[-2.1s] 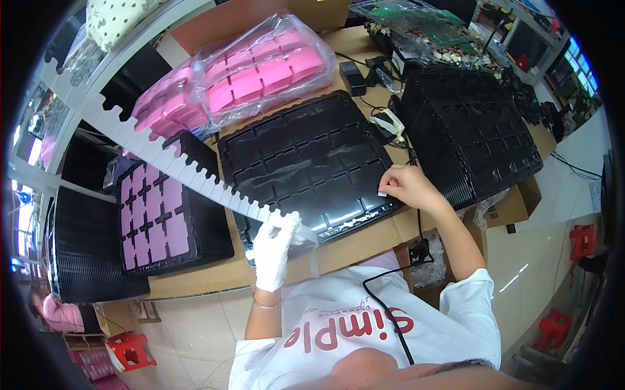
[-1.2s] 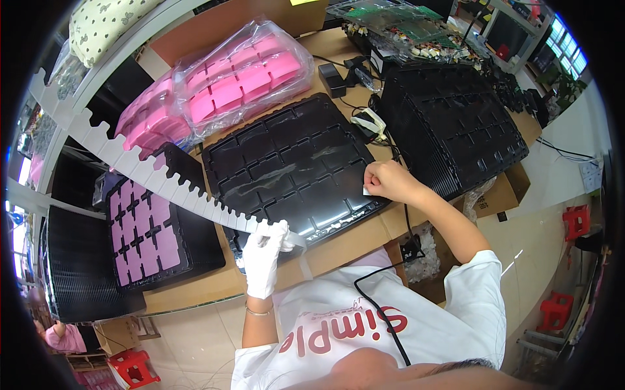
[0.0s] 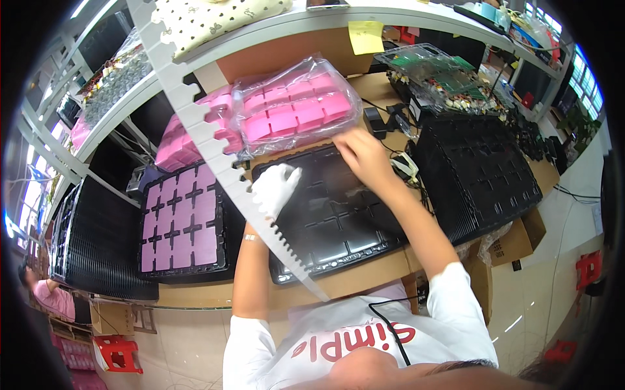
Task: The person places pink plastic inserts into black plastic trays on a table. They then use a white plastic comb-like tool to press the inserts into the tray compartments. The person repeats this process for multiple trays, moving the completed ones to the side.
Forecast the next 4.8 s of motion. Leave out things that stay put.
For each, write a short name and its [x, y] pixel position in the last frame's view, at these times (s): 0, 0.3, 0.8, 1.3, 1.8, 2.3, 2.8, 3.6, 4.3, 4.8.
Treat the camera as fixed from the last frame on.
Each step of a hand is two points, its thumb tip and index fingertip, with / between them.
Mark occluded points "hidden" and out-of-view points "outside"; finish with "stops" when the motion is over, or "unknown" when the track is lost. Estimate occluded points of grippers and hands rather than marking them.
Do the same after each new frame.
black plastic tray: [334, 213] [334, 213] [334, 213] [334, 213] [334, 213] [334, 213] [334, 213] [336, 203] [322, 197] [186, 217]
pink slotted insert sheet: hidden [292, 109] [290, 106] [298, 122] [328, 183] [331, 202] [334, 203] [335, 202] [321, 194] [186, 214]
left hand: [300, 171]/[291, 174] [303, 145]/[298, 148] [325, 138]/[320, 124] [230, 150]/[259, 141] [279, 228]/[273, 224] [280, 250]/[261, 238] [289, 181]/[271, 173] [296, 271]/[295, 258] [261, 245]/[250, 244] [138, 262]/[132, 257]
right hand: [343, 148]/[341, 141] [313, 120]/[311, 118] [305, 99]/[308, 96] [347, 97]/[350, 97] [384, 200]/[388, 181] [396, 207]/[402, 187] [361, 157]/[363, 145] [402, 237]/[399, 230] [419, 219]/[419, 189] [410, 225]/[408, 199]

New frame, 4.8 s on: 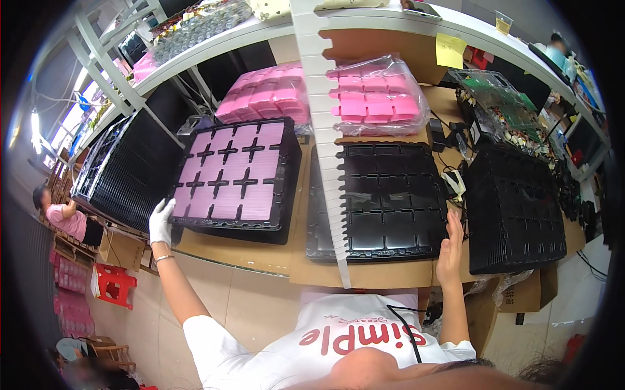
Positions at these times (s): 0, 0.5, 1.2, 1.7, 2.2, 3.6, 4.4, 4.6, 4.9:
long white notched comb-like strip: [327, 146] [327, 146] [314, 150] [295, 144] [281, 132] [289, 132] [312, 132] stops
left hand: [172, 203]/[167, 197] [277, 216]/[274, 184] [340, 234]/[340, 229] [317, 215]/[318, 211] [310, 208]/[309, 206] [313, 214]/[313, 211] [328, 205]/[330, 203] [345, 205]/[345, 200] [341, 202]/[341, 197]
right hand: [447, 238]/[451, 213] [416, 241]/[423, 214] [349, 254]/[348, 244] [340, 230]/[342, 228] [331, 158]/[332, 156] [331, 157]/[333, 155] [348, 195]/[345, 197] [360, 216]/[363, 214] [379, 211]/[383, 210]

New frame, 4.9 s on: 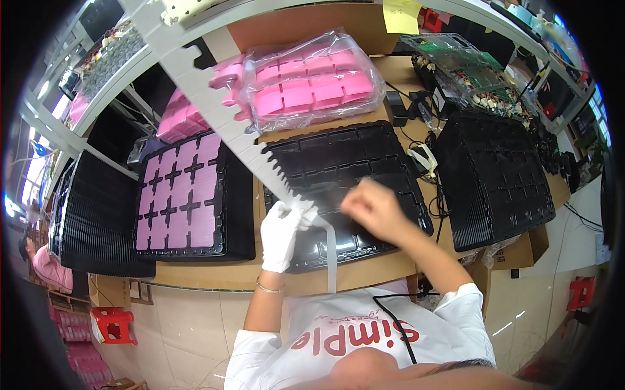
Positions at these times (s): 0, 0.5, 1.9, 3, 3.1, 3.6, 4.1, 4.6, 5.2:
long white notched comb-like strip: [242, 146] [222, 149] [211, 156] [249, 168] [249, 170] [213, 196] [237, 197] [233, 199] [251, 169]
left hand: [302, 206]/[301, 199] [298, 214]/[296, 207] [290, 221]/[289, 215] [302, 235]/[301, 230] [301, 235]/[301, 231] [282, 265]/[280, 266] [281, 260]/[280, 263] [279, 259]/[278, 264] [329, 231]/[329, 230]
right hand: [346, 208]/[350, 207] [381, 134]/[385, 131] [379, 136]/[385, 133] [319, 252]/[321, 247] [318, 254]/[321, 250] [296, 247]/[298, 243] [300, 246]/[301, 240] [303, 249]/[304, 248] [356, 256]/[357, 253]

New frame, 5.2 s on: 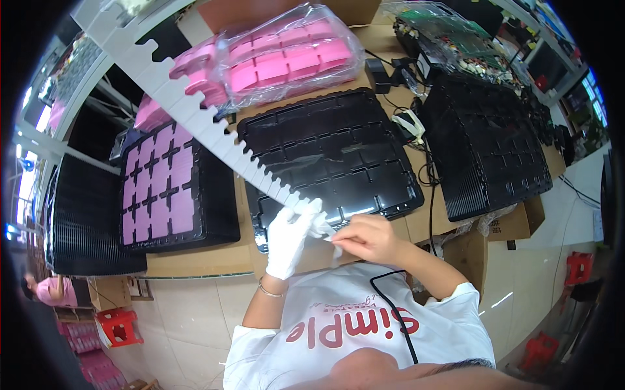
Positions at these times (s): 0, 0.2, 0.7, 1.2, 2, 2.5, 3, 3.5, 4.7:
long white notched comb-like strip: [223, 146] [207, 148] [209, 147] [206, 143] [129, 210] [158, 153] [216, 143] stops
pink slotted insert sheet: hidden hidden hidden hidden hidden [289, 56] [281, 59] [289, 49] [322, 149]
left hand: [311, 205]/[311, 204] [309, 209]/[309, 205] [309, 210]/[309, 208] [312, 210]/[309, 206] [290, 287]/[284, 286] [267, 298]/[256, 293] [239, 178]/[242, 181] [309, 79]/[309, 62] [264, 203]/[244, 192]
right hand: [341, 230]/[341, 226] [398, 192]/[400, 190] [400, 189]/[405, 186] [406, 199]/[411, 199] [459, 252]/[462, 250] [309, 67]/[304, 64] [303, 66]/[305, 63] [292, 39]/[295, 37] [395, 175]/[401, 154]

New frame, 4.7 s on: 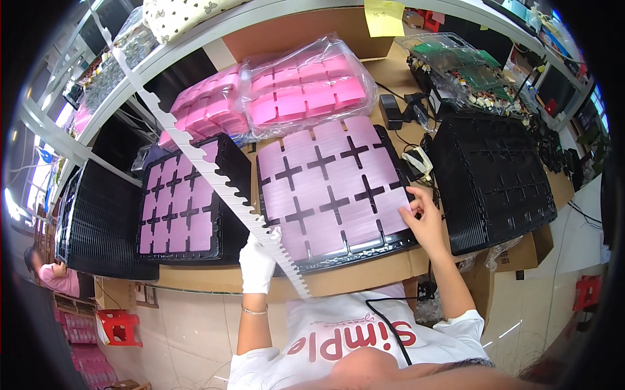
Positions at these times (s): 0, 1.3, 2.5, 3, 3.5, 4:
black plastic tray: [340, 205] [340, 205] [311, 189] [179, 199] stops
pink slotted insert sheet: [332, 185] [340, 197] [313, 183] [178, 194] [175, 204] [176, 203]
left hand: [276, 231]/[258, 219] [287, 169]/[277, 160] [232, 231]/[214, 212] [129, 249]/[124, 243] [231, 241]/[230, 223] [279, 269]/[270, 244]
right hand: [400, 210]/[407, 190] [371, 148]/[373, 139] [428, 238]/[432, 204] [406, 240]/[406, 216] [384, 248]/[381, 225] [348, 250]/[342, 236]

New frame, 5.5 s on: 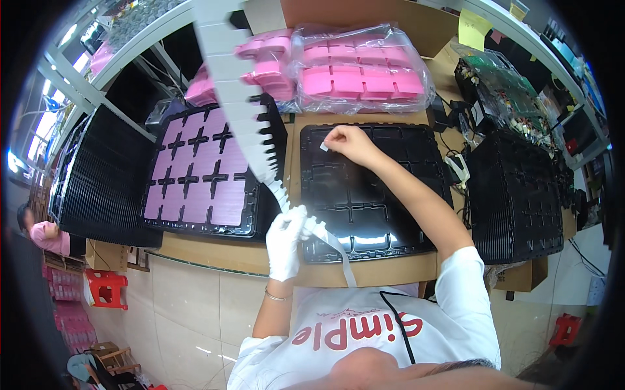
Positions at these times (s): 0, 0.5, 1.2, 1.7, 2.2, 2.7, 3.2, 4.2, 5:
long white notched comb-like strip: [254, 146] [247, 138] [265, 138] [282, 132] [243, 127] [246, 119] [248, 116] [281, 172] [261, 180]
left hand: [301, 212]/[302, 216] [308, 213]/[307, 217] [308, 214]/[309, 214] [324, 209]/[324, 204] [321, 206]/[321, 206] [320, 210]/[320, 212] [318, 210]/[319, 211] [315, 235]/[316, 235] [302, 241]/[304, 239]
right hand: [327, 147]/[328, 145] [323, 140]/[325, 137] [324, 149]/[327, 147] [341, 225]/[342, 219] [416, 137]/[418, 137] [413, 140]/[418, 139] [411, 140]/[416, 139] [337, 256]/[337, 251] [329, 236]/[331, 229]

